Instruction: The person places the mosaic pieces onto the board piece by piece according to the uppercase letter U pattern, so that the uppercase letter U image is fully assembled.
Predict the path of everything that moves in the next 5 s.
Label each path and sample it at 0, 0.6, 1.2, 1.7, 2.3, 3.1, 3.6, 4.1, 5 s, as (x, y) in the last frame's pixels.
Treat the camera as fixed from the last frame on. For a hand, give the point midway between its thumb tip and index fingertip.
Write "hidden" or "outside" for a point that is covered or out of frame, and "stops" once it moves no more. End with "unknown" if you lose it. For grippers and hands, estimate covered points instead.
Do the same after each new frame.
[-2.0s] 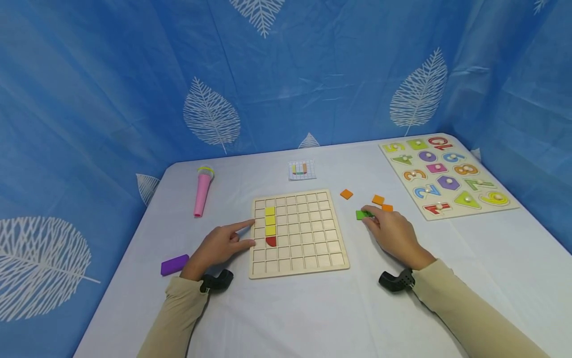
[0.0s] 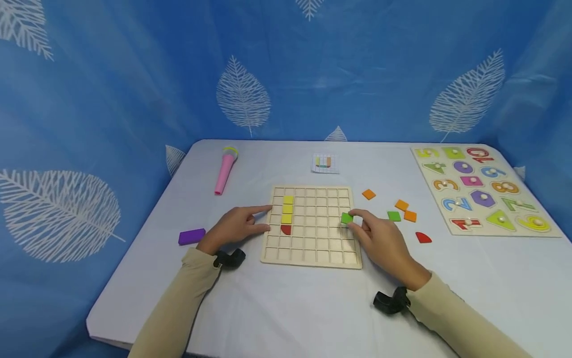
green square tile: (347, 219) (314, 225) (298, 229) stops
right hand: (352, 222) (317, 228) (299, 233) (299, 234) (300, 234) (305, 229) (367, 220) (404, 216) (399, 217)

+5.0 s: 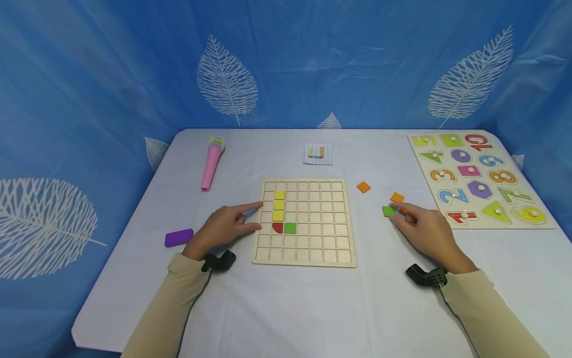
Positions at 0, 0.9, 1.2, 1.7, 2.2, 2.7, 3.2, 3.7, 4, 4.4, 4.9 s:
green square tile: (389, 211) (384, 208) (373, 208) (357, 213) (315, 225) (302, 227) stops
right hand: (394, 212) (390, 211) (379, 213) (361, 218) (318, 230) (305, 231) (305, 230) (306, 227) (306, 227) (307, 227) (316, 225)

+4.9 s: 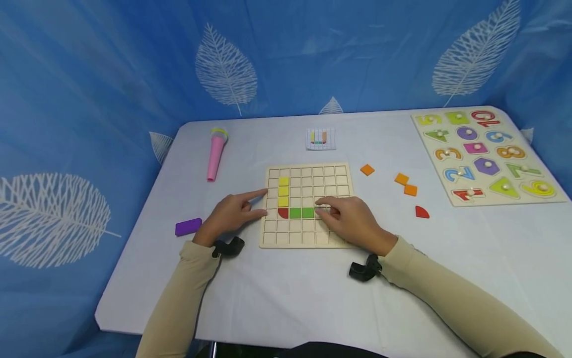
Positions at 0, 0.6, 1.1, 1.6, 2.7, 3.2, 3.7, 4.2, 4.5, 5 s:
red quarter-circle tile: (422, 212) (422, 212) (422, 212) (422, 213) (420, 211) (408, 212) (393, 213) (361, 213) (344, 212) (329, 215)
right hand: (319, 210) (393, 205) (421, 211) (424, 217) (423, 216) (411, 216) (395, 217) (363, 216) (346, 216) (329, 219)

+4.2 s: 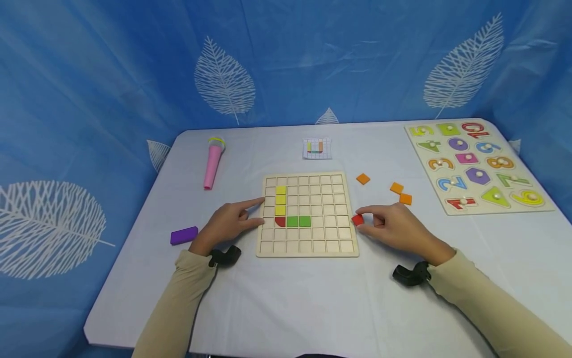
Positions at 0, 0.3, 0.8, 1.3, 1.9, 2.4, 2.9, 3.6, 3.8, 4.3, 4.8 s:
red quarter-circle tile: (357, 220) (341, 219) (326, 222) (316, 222) stops
right hand: (359, 223) (342, 223) (326, 226) (316, 225) (318, 224) (319, 223) (318, 223) (318, 223) (319, 223) (349, 214) (395, 202)

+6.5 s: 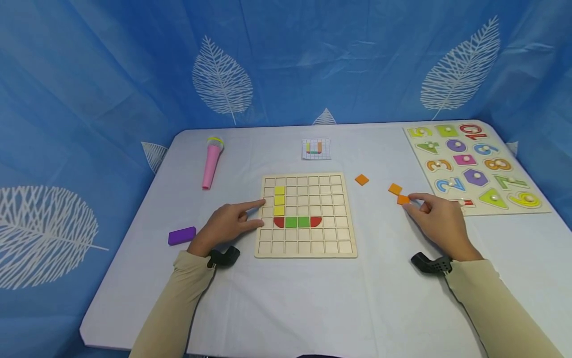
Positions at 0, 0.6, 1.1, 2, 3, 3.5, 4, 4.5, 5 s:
orange square tile: (403, 200) (402, 199) (383, 200) (334, 206) (314, 210) stops
right hand: (411, 203) (409, 203) (389, 206) (339, 209) (319, 213) (319, 213) (320, 211) (328, 208) (363, 201)

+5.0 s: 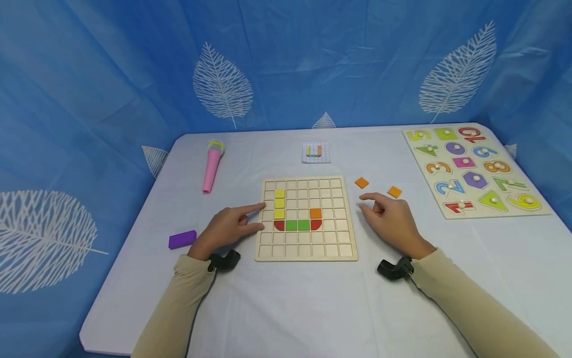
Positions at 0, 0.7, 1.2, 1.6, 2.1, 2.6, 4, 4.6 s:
orange square tile: (394, 192) (394, 190) (394, 191) (394, 191) (394, 191) (394, 191) (392, 191) (383, 191)
right hand: (363, 204) (399, 192) (403, 192) (402, 194) (402, 194) (401, 195) (399, 195) (390, 193)

